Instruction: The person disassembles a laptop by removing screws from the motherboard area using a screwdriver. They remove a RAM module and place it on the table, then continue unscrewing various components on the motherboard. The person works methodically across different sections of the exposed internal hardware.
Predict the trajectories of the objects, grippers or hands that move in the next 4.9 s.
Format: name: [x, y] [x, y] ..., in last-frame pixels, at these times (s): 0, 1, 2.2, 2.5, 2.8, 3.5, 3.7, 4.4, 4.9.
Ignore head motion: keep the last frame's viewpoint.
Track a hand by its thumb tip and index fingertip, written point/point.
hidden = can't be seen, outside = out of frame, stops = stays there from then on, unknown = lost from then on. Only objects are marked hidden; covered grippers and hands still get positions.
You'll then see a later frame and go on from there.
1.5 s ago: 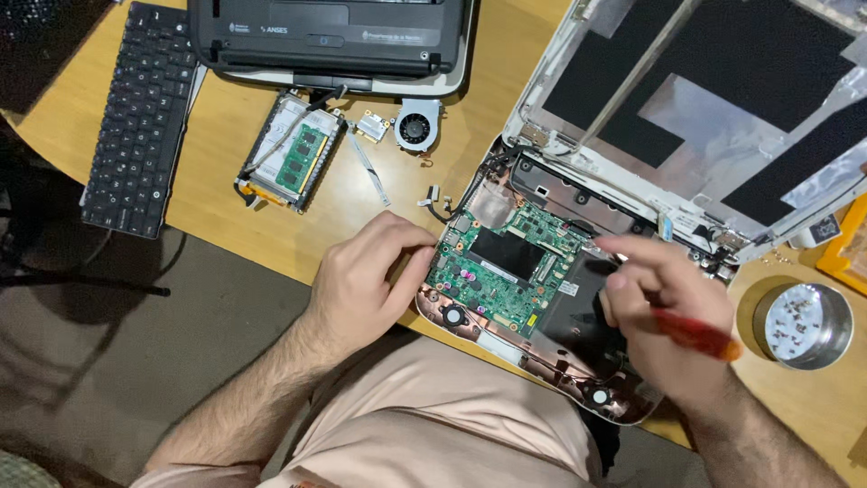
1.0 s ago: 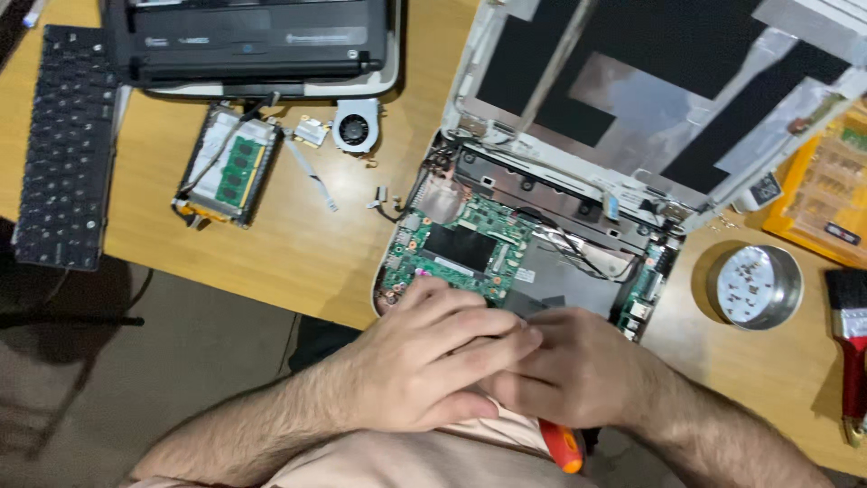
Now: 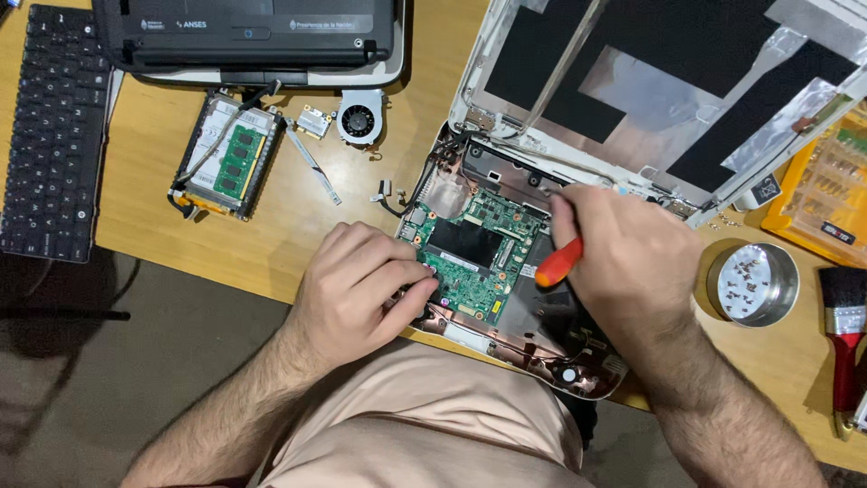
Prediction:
red and orange screwdriver: [561, 262] [555, 307] [540, 307] [536, 311] [525, 321] [504, 325] [507, 330] [518, 345] [528, 332]
left hand: [437, 277]/[424, 275] [459, 328]/[447, 297] [493, 357]/[458, 324] [493, 358]/[457, 325] [494, 358]/[454, 326] [496, 360]/[459, 326] [494, 360]/[459, 321] [494, 364]/[455, 324] [498, 339]/[494, 302]
right hand: [558, 195]/[574, 199] [523, 319]/[541, 289] [506, 323]/[529, 290] [501, 331]/[526, 289] [496, 341]/[506, 297] [499, 352]/[507, 325] [507, 352]/[492, 333] [502, 373]/[498, 345] [530, 349]/[528, 311]

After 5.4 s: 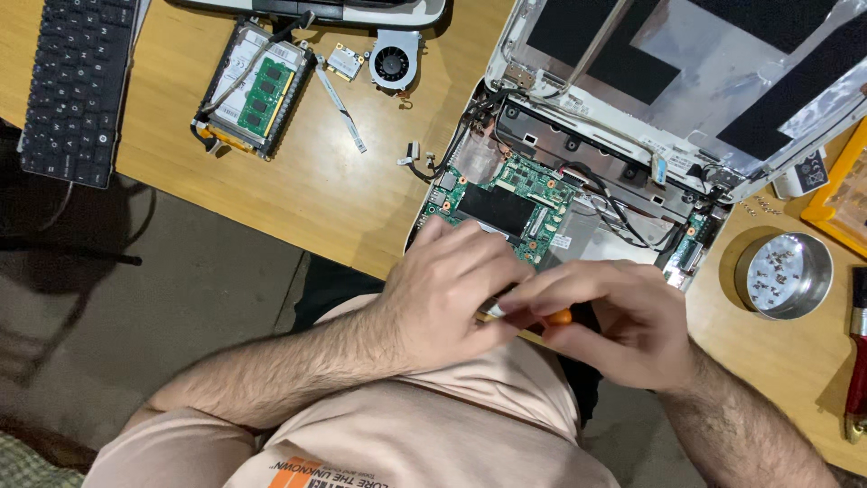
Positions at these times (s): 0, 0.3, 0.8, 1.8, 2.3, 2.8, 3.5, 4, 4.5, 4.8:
red and orange screwdriver: [553, 316] [550, 313] [547, 318] [563, 273] [584, 251] [615, 248] [588, 297] [588, 309] [555, 335] [555, 331]
left hand: [515, 310]/[520, 283] [525, 306]/[513, 282] [526, 314]/[509, 291] [518, 301]/[500, 274] [518, 294]/[506, 280] [521, 289]/[508, 285] [513, 279]/[515, 269] [510, 273]/[527, 262] [515, 278]/[516, 275] [522, 286]/[523, 279]
right hand: [544, 332]/[537, 312] [547, 349]/[544, 298] [542, 331]/[526, 317] [540, 286]/[529, 253] [578, 251]/[564, 228] [587, 254]/[579, 257] [524, 289]/[525, 292] [527, 281]/[527, 280] [539, 297]/[522, 276] [526, 297]/[529, 288]

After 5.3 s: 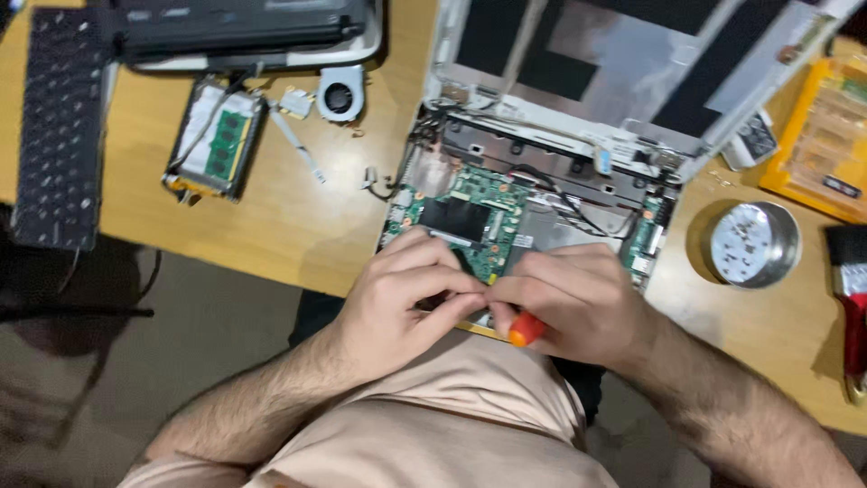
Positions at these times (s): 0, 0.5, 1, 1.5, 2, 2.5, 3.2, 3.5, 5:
red and orange screwdriver: [527, 328] [714, 230] [790, 228] [787, 233] [629, 317] [431, 234] [436, 246] [436, 255] [366, 269]
left hand: [483, 297]/[483, 290] [470, 291]/[454, 282] [473, 296]/[453, 291] [469, 301]/[445, 299] [375, 251]/[386, 234] [390, 290]/[377, 237] [394, 304]/[378, 241] [393, 301]/[380, 245] [394, 300]/[385, 245]
right hand: [489, 299]/[486, 304] [667, 247]/[671, 230] [765, 252]/[787, 262] [740, 240]/[757, 256] [621, 331]/[579, 338] [407, 265]/[417, 216] [413, 267]/[424, 231] [416, 276]/[422, 235] [388, 272]/[370, 271]

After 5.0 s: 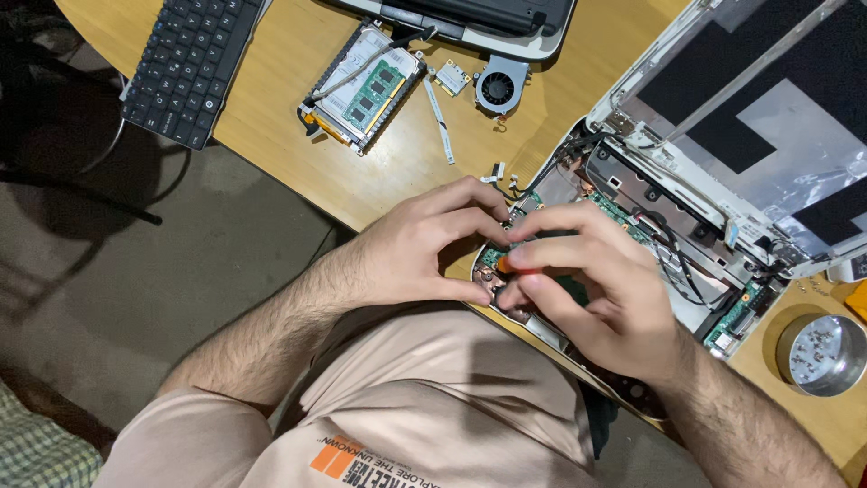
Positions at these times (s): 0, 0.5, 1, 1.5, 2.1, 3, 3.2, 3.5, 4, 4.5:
red and orange screwdriver: [509, 263] [533, 273] [523, 266] [527, 262] [525, 279] [527, 253] [543, 238] [581, 218] [607, 211] [567, 251]
left hand: [496, 297]/[509, 242] [496, 296]/[509, 247] [515, 278]/[523, 258] [513, 269]/[519, 258] [512, 281]/[513, 261] [493, 258]/[516, 243] [483, 224]/[508, 224] [488, 254]/[510, 249] [514, 262]/[515, 254] [513, 256]/[511, 251]
right hand: [531, 273]/[513, 266] [519, 298]/[519, 270] [539, 269]/[506, 249] [543, 263]/[508, 253] [511, 302]/[503, 260] [510, 275]/[502, 239] [531, 251]/[516, 219] [583, 222]/[568, 194] [607, 212]/[587, 190] [533, 249]/[525, 250]

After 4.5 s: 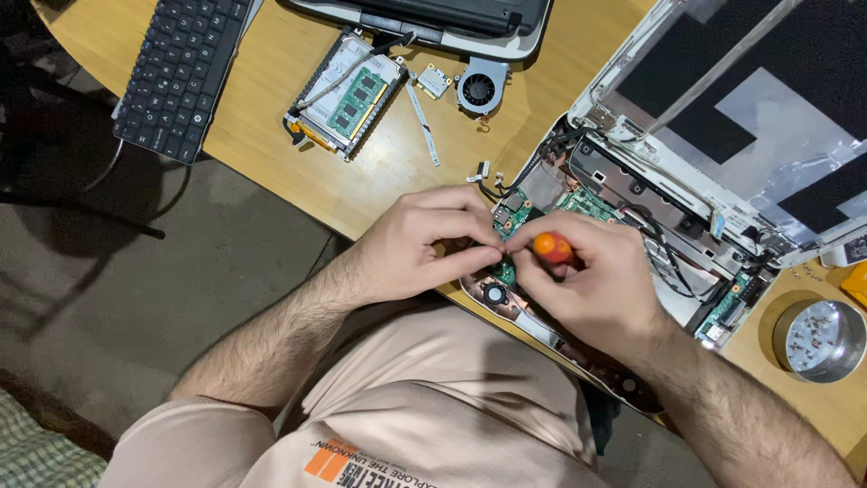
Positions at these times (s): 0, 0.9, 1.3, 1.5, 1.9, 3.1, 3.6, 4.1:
red and orange screwdriver: [553, 248] [538, 281] [540, 282] [543, 280] [540, 283] [514, 265] [531, 310] [822, 415]
left hand: [498, 256]/[496, 251] [492, 256]/[491, 256] [494, 254]/[496, 251] [493, 260]/[492, 260] [486, 262]/[482, 260] [497, 259]/[487, 253] [500, 276]/[483, 268] [498, 250]/[478, 261]
right hand: [519, 248]/[511, 249] [504, 262]/[493, 249] [501, 259]/[499, 255] [494, 269]/[507, 263] [497, 265]/[490, 253] [506, 267]/[500, 241] [555, 312]/[537, 287] [806, 375]/[818, 379]

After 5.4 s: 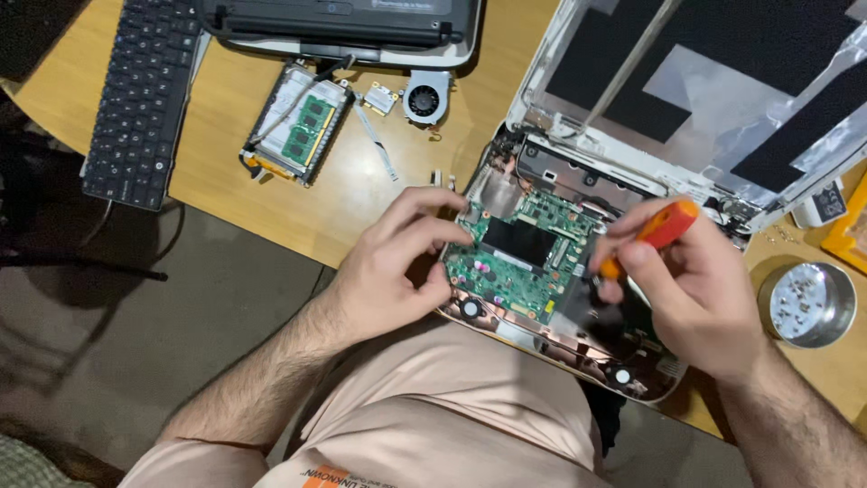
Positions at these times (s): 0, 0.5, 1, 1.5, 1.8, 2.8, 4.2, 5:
red and orange screwdriver: [648, 239] [593, 165] [597, 164] [573, 172] [565, 176] [559, 171] stops
left hand: [439, 261]/[467, 239] [515, 271]/[512, 215] [536, 276]/[517, 207] [518, 179]/[541, 160] [531, 181]/[573, 146] [531, 186]/[582, 133] [528, 191]/[588, 123] [545, 199]/[588, 121]
right hand: [629, 246]/[613, 237] [553, 177]/[587, 144] [560, 173]/[595, 148] [528, 190]/[574, 156] [525, 194]/[568, 157] [563, 175]/[568, 146] [562, 174]/[552, 139] [553, 178]/[551, 150]

